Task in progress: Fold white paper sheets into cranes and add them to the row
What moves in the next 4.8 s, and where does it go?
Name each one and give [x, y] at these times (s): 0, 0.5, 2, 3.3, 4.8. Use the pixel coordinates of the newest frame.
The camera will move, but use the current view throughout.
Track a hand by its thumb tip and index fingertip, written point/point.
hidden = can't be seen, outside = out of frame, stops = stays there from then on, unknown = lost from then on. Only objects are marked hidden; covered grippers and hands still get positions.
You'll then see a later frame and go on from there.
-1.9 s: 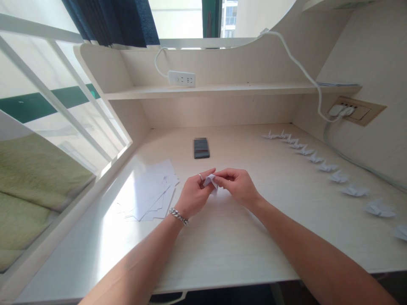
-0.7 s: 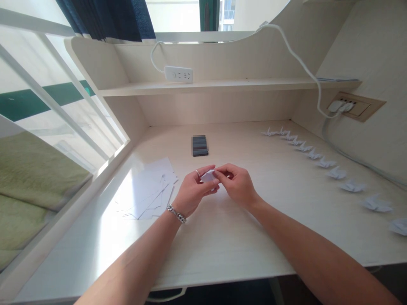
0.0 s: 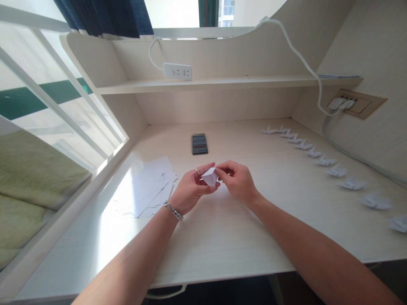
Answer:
left hand: [219, 189]/[216, 164] [219, 183]/[216, 166] [215, 171]/[212, 177] [216, 177]/[213, 174] [221, 187]/[219, 172]

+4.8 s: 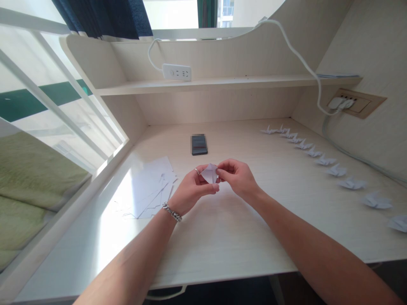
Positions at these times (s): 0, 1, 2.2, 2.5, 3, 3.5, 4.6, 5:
partly folded white paper crane: [210, 174] [217, 173] [213, 176] [211, 178] [213, 182] [215, 190] stops
left hand: [221, 188]/[218, 172] [213, 174]/[216, 174] [214, 177]/[209, 178] [213, 177]/[209, 179] [216, 179]/[212, 183] [219, 185]/[213, 187] stops
right hand: [215, 170]/[217, 170] [213, 173]/[214, 173] [211, 172]/[207, 177] [210, 173]/[206, 177] [210, 176]/[209, 177] [211, 177]/[210, 176] [213, 173]/[212, 169] [213, 171]/[214, 168]

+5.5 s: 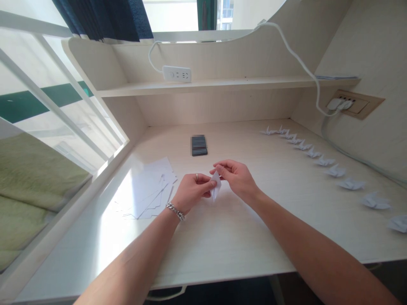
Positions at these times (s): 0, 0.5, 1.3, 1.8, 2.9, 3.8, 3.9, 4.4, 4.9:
partly folded white paper crane: [216, 185] [213, 175] [215, 173] [214, 175] [214, 173] [216, 169] [217, 168] [219, 166] [215, 169]
left hand: [219, 182]/[216, 185] [212, 175]/[213, 172] [214, 176]/[212, 171] [215, 177]/[212, 172] [217, 178]/[213, 173] [219, 176]/[213, 175] [220, 176]/[216, 179] [224, 186]/[218, 188] [221, 178]/[217, 185]
right hand: [215, 168]/[213, 168] [211, 174]/[212, 173] [213, 171]/[211, 171] [211, 174]/[211, 171] [211, 171]/[212, 169] [214, 167]/[215, 165] [215, 165]/[216, 164] [217, 163]/[219, 162] [213, 168]/[215, 167]

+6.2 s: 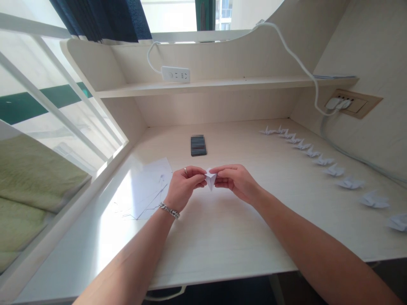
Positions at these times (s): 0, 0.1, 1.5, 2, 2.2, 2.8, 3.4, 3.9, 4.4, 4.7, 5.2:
partly folded white paper crane: [211, 180] [210, 181] [213, 181] [210, 177] [206, 178] [210, 181] [209, 170] [211, 169] [211, 169] [210, 169] [207, 168]
right hand: [214, 174]/[210, 173] [213, 173]/[210, 174] [212, 175]/[212, 178] [211, 173]/[211, 177] [209, 177]/[210, 182] [211, 174]/[212, 176] [211, 170]/[212, 169] [211, 170]/[208, 167] [211, 171]/[213, 171] [212, 172]/[211, 172] [207, 177]/[209, 171]

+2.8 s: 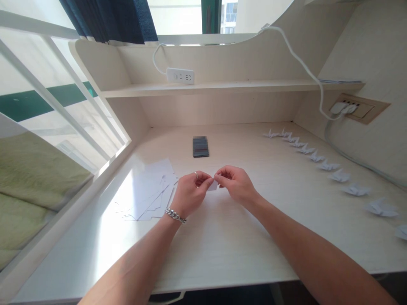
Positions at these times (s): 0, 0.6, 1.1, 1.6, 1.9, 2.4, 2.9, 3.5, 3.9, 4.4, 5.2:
partly folded white paper crane: [213, 184] [211, 172] [214, 171] [214, 171] [213, 171] [210, 170] [212, 174] [210, 181] [210, 181] [215, 183] [216, 183]
left hand: [212, 180]/[212, 183] [211, 173]/[208, 177] [217, 180]/[214, 176] [216, 181]/[211, 176] [213, 178]/[210, 175] [211, 174]/[208, 176] [213, 175]/[209, 175] [213, 174]/[209, 174] [212, 174]/[209, 174] [215, 177]/[210, 170] [215, 179]/[212, 172]
right hand: [214, 177]/[215, 179] [214, 173]/[214, 172] [214, 173]/[211, 169] [214, 173]/[216, 174] [215, 175]/[214, 175] [210, 180]/[212, 174] [212, 176]/[215, 175] [211, 179]/[209, 181] [210, 179]/[210, 180] [211, 176]/[211, 174] [212, 175]/[212, 176]

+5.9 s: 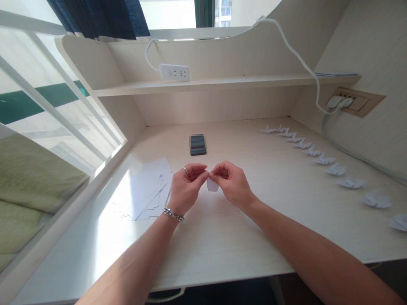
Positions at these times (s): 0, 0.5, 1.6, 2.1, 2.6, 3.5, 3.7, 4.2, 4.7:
partly folded white paper crane: [212, 183] [207, 181] [206, 181] [204, 179] [205, 177] [208, 175] stops
left hand: [210, 174]/[206, 168] [205, 169]/[199, 165] [207, 171]/[203, 177] [204, 167]/[202, 174] [202, 164]/[201, 173] [206, 171]/[205, 166] [207, 172]/[204, 166] stops
right hand: [209, 175]/[214, 175] [207, 179]/[210, 175] [205, 177]/[209, 183] [204, 177]/[208, 185] [202, 185]/[210, 189] [208, 175]/[206, 167] [209, 175]/[207, 167] [208, 175]/[208, 170] [208, 177]/[209, 170]

